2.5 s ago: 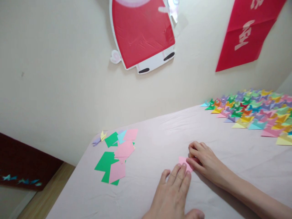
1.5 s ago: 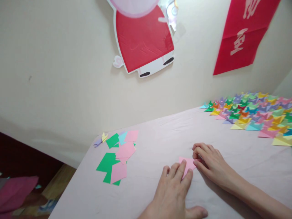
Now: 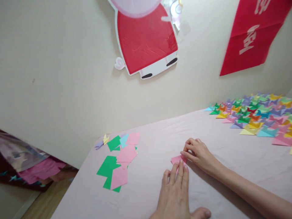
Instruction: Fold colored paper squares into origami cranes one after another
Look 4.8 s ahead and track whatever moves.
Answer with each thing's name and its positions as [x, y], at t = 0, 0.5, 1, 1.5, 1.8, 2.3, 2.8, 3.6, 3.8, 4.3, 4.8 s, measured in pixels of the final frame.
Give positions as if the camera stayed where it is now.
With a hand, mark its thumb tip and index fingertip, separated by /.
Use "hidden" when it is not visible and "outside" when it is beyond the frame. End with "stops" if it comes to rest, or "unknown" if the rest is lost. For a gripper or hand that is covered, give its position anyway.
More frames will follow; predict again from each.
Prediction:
pink origami paper: [179, 162] [179, 162] [179, 163] [180, 164] [182, 162] [181, 164] [180, 164] [181, 159] [181, 159] [186, 164] [184, 162]
left hand: [205, 211]/[187, 167] [199, 200]/[187, 164] [210, 212]/[187, 167] [212, 214]/[188, 167] [210, 213]/[189, 170] [204, 210]/[186, 173] [177, 189]/[176, 185] [180, 177]/[184, 168] [179, 176]/[175, 159] [187, 181]/[179, 160] [192, 184]/[180, 162]
right hand: [181, 151]/[184, 156] [183, 152]/[185, 156] [182, 152]/[185, 157] [184, 153]/[184, 155] [191, 148]/[185, 147] [186, 153]/[182, 143] [188, 151]/[181, 144] [186, 152]/[180, 148] [183, 159]/[178, 152] [189, 155]/[187, 161] unknown

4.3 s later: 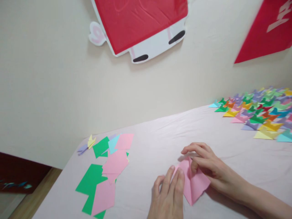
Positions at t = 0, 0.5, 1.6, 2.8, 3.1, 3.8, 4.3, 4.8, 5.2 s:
pink origami paper: [192, 181] [188, 176] [183, 167] [183, 167] [183, 165] [185, 165] stops
left hand: [193, 203]/[182, 174] [200, 209]/[183, 176] [200, 214]/[185, 174] [200, 215]/[184, 177] outside/[185, 175] outside/[188, 176] outside/[190, 175] outside/[186, 176] outside/[189, 175]

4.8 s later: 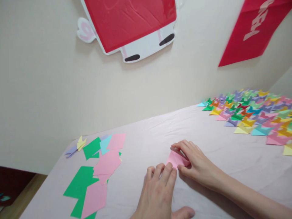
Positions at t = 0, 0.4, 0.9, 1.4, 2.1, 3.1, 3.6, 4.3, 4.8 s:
pink origami paper: [177, 161] [177, 161] [176, 161] [175, 163] [172, 163] [177, 182] [175, 178] [171, 168] [171, 169]
left hand: [194, 215]/[176, 171] [192, 214]/[179, 170] [180, 190]/[171, 173] [175, 188]/[172, 170] [164, 181]/[162, 162] [186, 212]/[177, 180] [184, 213]/[175, 190] [178, 193]/[183, 177] [178, 192]/[178, 173]
right hand: [183, 164]/[172, 152] [189, 165]/[173, 151] [195, 166]/[175, 152] [179, 165]/[173, 152] [187, 163]/[176, 157] [186, 173]/[181, 178] [181, 172]/[186, 178] [175, 163]/[180, 169] [175, 161]/[177, 165]

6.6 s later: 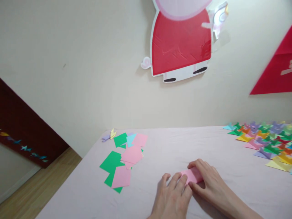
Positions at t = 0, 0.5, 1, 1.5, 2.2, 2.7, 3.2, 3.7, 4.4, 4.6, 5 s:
pink origami paper: [190, 176] [190, 177] [191, 177] [196, 178] [201, 178] [188, 175] [190, 189] [188, 185] stops
left hand: [203, 215]/[190, 186] outside/[191, 187] outside/[186, 189] [177, 172]/[183, 157] [198, 176]/[198, 176] [185, 185]/[188, 187] [179, 204]/[188, 193] outside/[190, 193] [191, 211]/[192, 193] outside/[192, 194] outside/[193, 194]
right hand: [193, 180]/[189, 171] [198, 181]/[187, 167] [208, 180]/[191, 164] [212, 180]/[195, 164] [209, 175]/[200, 167] [208, 190]/[191, 181] [197, 186]/[200, 193] [191, 176]/[186, 174] [190, 175]/[187, 176] stops

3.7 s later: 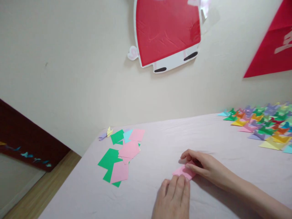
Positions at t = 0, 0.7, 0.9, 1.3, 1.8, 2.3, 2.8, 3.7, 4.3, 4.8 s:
pink origami paper: [184, 173] [183, 173] [183, 173] [183, 174] [182, 173] [185, 171] [185, 171] [185, 178] [172, 154] [171, 153]
left hand: outside/[187, 180] [188, 197]/[188, 180] [200, 210]/[188, 181] [205, 213]/[189, 181] outside/[190, 179] outside/[191, 179] outside/[190, 182] [181, 190]/[178, 172] [170, 152]/[163, 144] [169, 148]/[163, 140]
right hand: [187, 165]/[182, 163] [186, 163]/[183, 164] [185, 163]/[182, 164] [185, 163]/[182, 165] [185, 163]/[182, 165] [189, 173]/[181, 159] [193, 174]/[181, 159] [197, 177]/[182, 167] [179, 149]/[177, 144] [176, 152]/[174, 149]

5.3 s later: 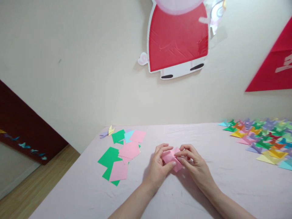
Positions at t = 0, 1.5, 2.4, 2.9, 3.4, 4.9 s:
left hand: [177, 162]/[173, 149] [172, 154]/[172, 156] [173, 156]/[173, 159] stops

